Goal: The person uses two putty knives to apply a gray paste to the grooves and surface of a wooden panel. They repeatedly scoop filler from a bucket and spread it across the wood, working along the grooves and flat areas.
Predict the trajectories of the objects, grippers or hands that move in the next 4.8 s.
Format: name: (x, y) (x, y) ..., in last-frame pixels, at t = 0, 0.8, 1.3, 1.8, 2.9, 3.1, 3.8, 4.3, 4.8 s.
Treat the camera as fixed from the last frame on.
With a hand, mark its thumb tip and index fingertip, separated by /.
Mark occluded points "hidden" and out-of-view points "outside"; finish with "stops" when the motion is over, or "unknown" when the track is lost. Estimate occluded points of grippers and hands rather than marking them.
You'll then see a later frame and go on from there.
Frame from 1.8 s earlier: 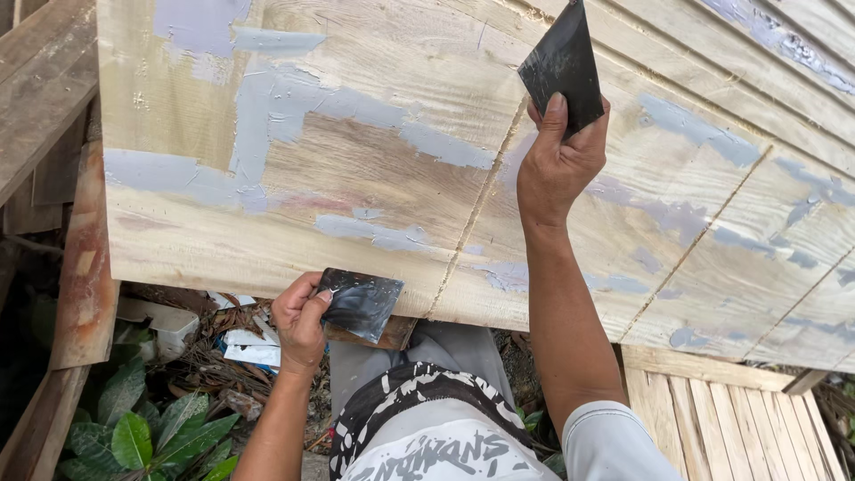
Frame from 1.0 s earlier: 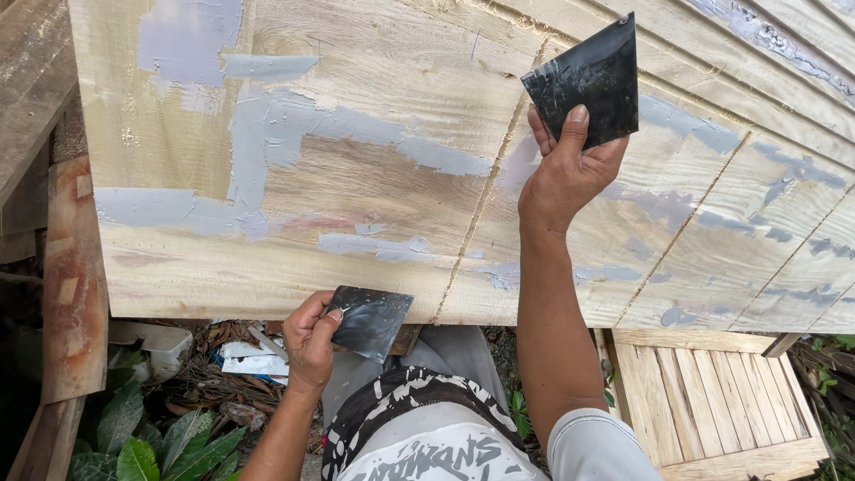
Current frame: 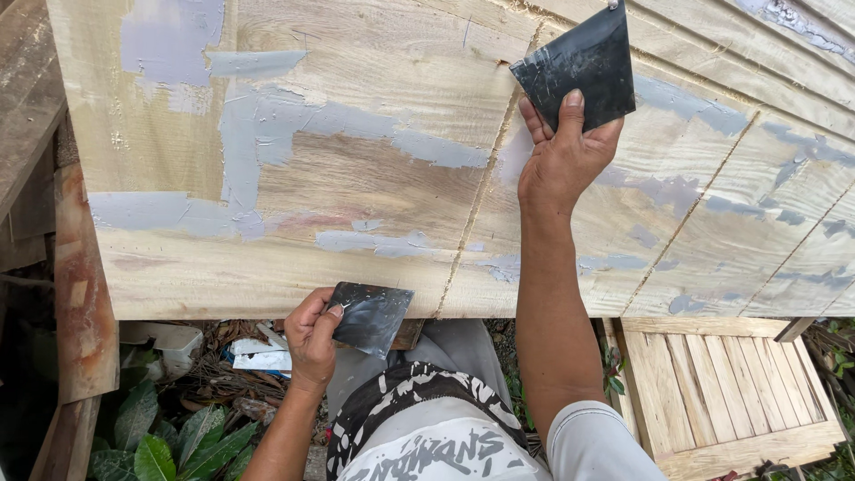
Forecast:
black putty knife with white logo: (369, 318) (369, 313) (363, 308) (359, 304) (359, 307) (355, 304) stops
plain black putty knife: (581, 72) (553, 9) (478, 42) (548, 7) (492, 30) (569, 0) (564, 22) (555, 6) (597, 52)
left hand: (336, 309)/(348, 298) (334, 308)/(346, 296) (329, 310)/(336, 293) (326, 310)/(330, 291) (326, 312)/(328, 291) stops
right hand: (577, 95)/(591, 82) (559, 12)/(557, 0) (509, 16)/(495, 19) (564, 3)/(553, 1) outside outside (568, 40)/(565, 32) (567, 10)/outside (604, 72)/(609, 65)

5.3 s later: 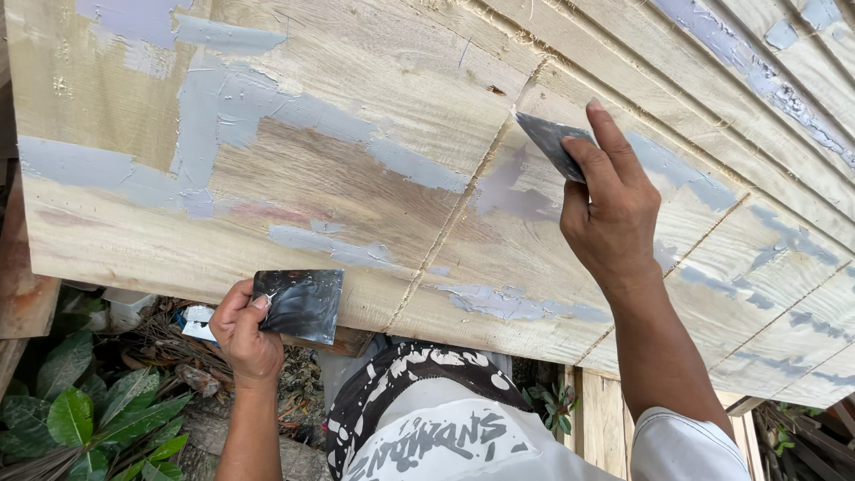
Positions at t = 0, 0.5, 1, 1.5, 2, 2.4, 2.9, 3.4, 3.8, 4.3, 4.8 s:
black putty knife with white logo: (298, 303) (298, 309) (298, 309) (295, 302) (331, 308) (368, 350) (388, 373) (365, 366) (373, 383) (372, 365) (339, 334)
plain black putty knife: (556, 143) (520, 128) (517, 142) (520, 164) (460, 326) (453, 375) (505, 376) (541, 355) (510, 310) (491, 367) (570, 365)
left hand: (260, 305)/(269, 285) (260, 311)/(270, 290) (260, 310)/(269, 289) (256, 302)/(265, 284) (296, 338)/(300, 319) (329, 371)/(339, 350) (335, 388)/(359, 370) (304, 383)/(342, 355) (306, 391)/(346, 351) (308, 373)/(346, 328) (282, 352)/(314, 315)
right hand: (582, 173)/(572, 143) (547, 158)/(531, 124) (531, 164)/(510, 135) (546, 189)/(531, 160) (472, 348)/(458, 328) (465, 381)/(445, 383) (530, 393)/(494, 382) (563, 361)/(561, 325) (512, 305)/(515, 270) (491, 360)/(482, 334) (584, 366)/(592, 346)

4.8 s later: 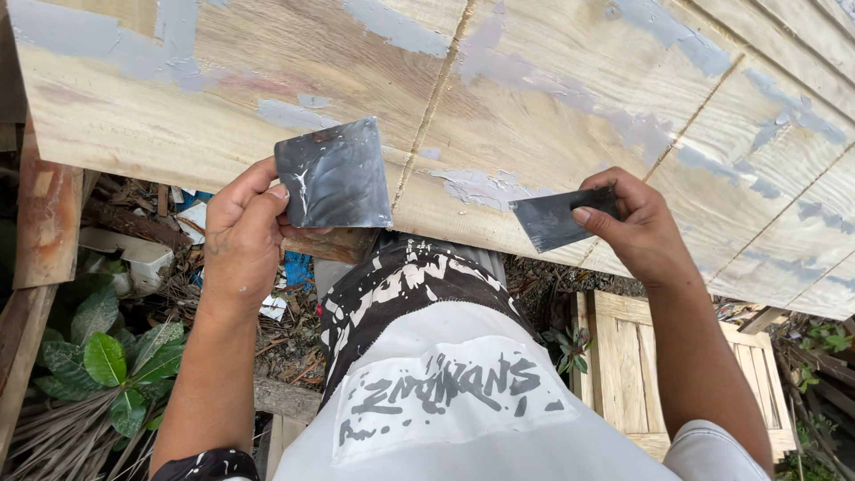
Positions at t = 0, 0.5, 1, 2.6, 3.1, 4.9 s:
black putty knife with white logo: (334, 176) (359, 216) (398, 218) (416, 183) (458, 168) (379, 173)
plain black putty knife: (564, 218) (603, 248) (655, 213) outside outside hidden
left hand: (281, 189)/(309, 159) (315, 222)/(333, 195) (359, 228)/(372, 202) (386, 178)/(385, 163) (432, 158)/(429, 146) (362, 161)/(360, 152)
right hand: (578, 214)/(585, 196) (612, 252)/(612, 241) (672, 217)/(675, 202) outside outside unknown

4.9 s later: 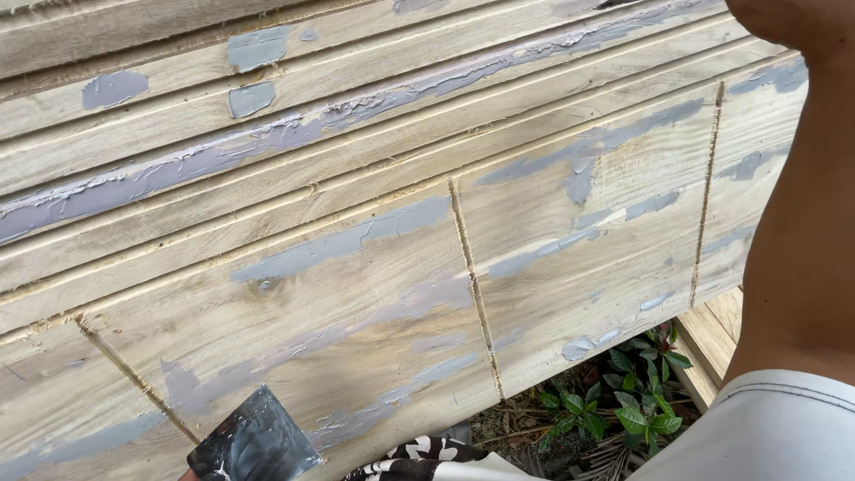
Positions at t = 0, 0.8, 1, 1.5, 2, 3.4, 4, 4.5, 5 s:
black putty knife with white logo: (254, 441) (253, 438) (260, 437) (272, 383) outside outside outside outside outside
plain black putty knife: hidden (611, 46) (581, 58) (499, 283) outside outside outside (75, 387) (111, 379)
left hand: (222, 457)/(229, 435) (215, 465)/(227, 437) (213, 466)/(225, 437) (234, 435)/(245, 400) outside outside outside outside outside

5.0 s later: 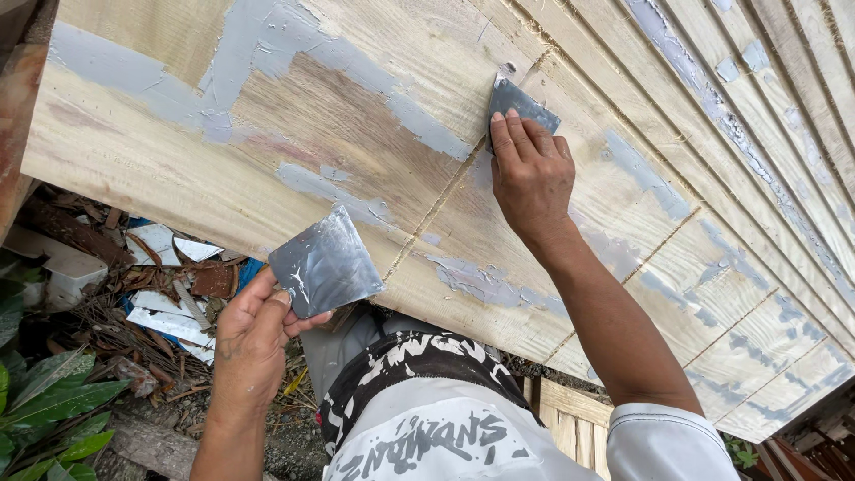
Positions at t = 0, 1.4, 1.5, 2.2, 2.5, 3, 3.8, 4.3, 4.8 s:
black putty knife with white logo: (326, 265) (321, 276) (322, 276) (328, 269) (321, 275) (355, 260) (373, 322) (364, 380) (344, 384)
plain black putty knife: (518, 111) (541, 72) (541, 76) (552, 94) (523, 109) (544, 207) (448, 318) (443, 366) (473, 341)
left hand: (285, 291)/(303, 257) (282, 307)/(295, 276) (286, 305)/(297, 274) (290, 299)/(302, 271) (283, 305)/(296, 277) (324, 295)/(335, 268) (343, 365)/(354, 338) (324, 419)/(342, 390) (299, 428)/(313, 392)
right hand: (503, 142)/(500, 116) (539, 108)/(529, 97) (540, 110)/(528, 100) (544, 126)/(530, 116) (520, 140)/(500, 129) (559, 240)/(567, 210) (479, 343)/(469, 334) (476, 384)/(453, 393) (511, 365)/(488, 367)

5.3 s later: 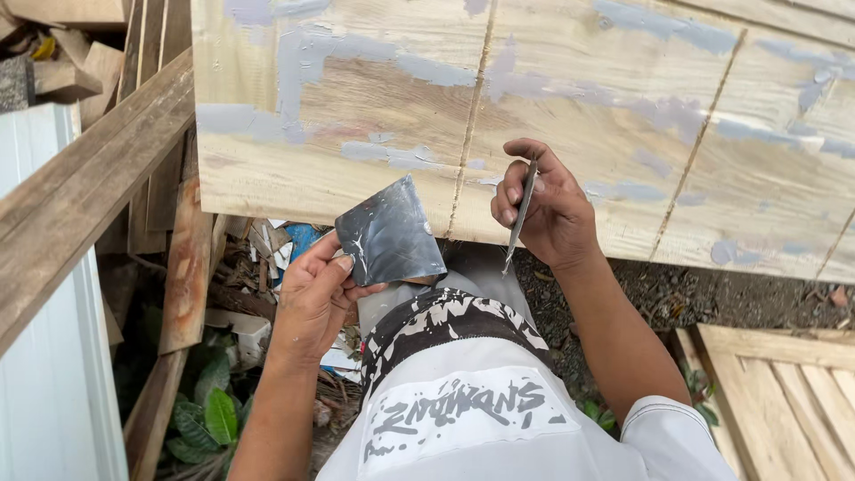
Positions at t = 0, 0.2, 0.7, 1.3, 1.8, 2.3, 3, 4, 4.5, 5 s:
black putty knife with white logo: (390, 235) (377, 218) (477, 230) (495, 236) (481, 215) (573, 228) (637, 230) (843, 236) outside outside
plain black putty knife: (521, 214) (536, 252) (568, 292) (569, 258) (567, 297) (727, 321) (780, 347) outside outside outside
left hand: (348, 258)/(365, 228) (339, 236)/(355, 207) (443, 229)/(467, 218) (458, 228)/(482, 216) (446, 208)/(469, 198) (552, 215)/(562, 210) (629, 217)/(626, 211) (843, 232)/(834, 224) outside outside
right hand: (535, 185)/(515, 155) (554, 250)/(552, 228) (583, 293)/(590, 284) (579, 250)/(584, 231) (580, 286)/(573, 267) (750, 326)/(751, 311) (796, 353)/(797, 344) outside outside outside

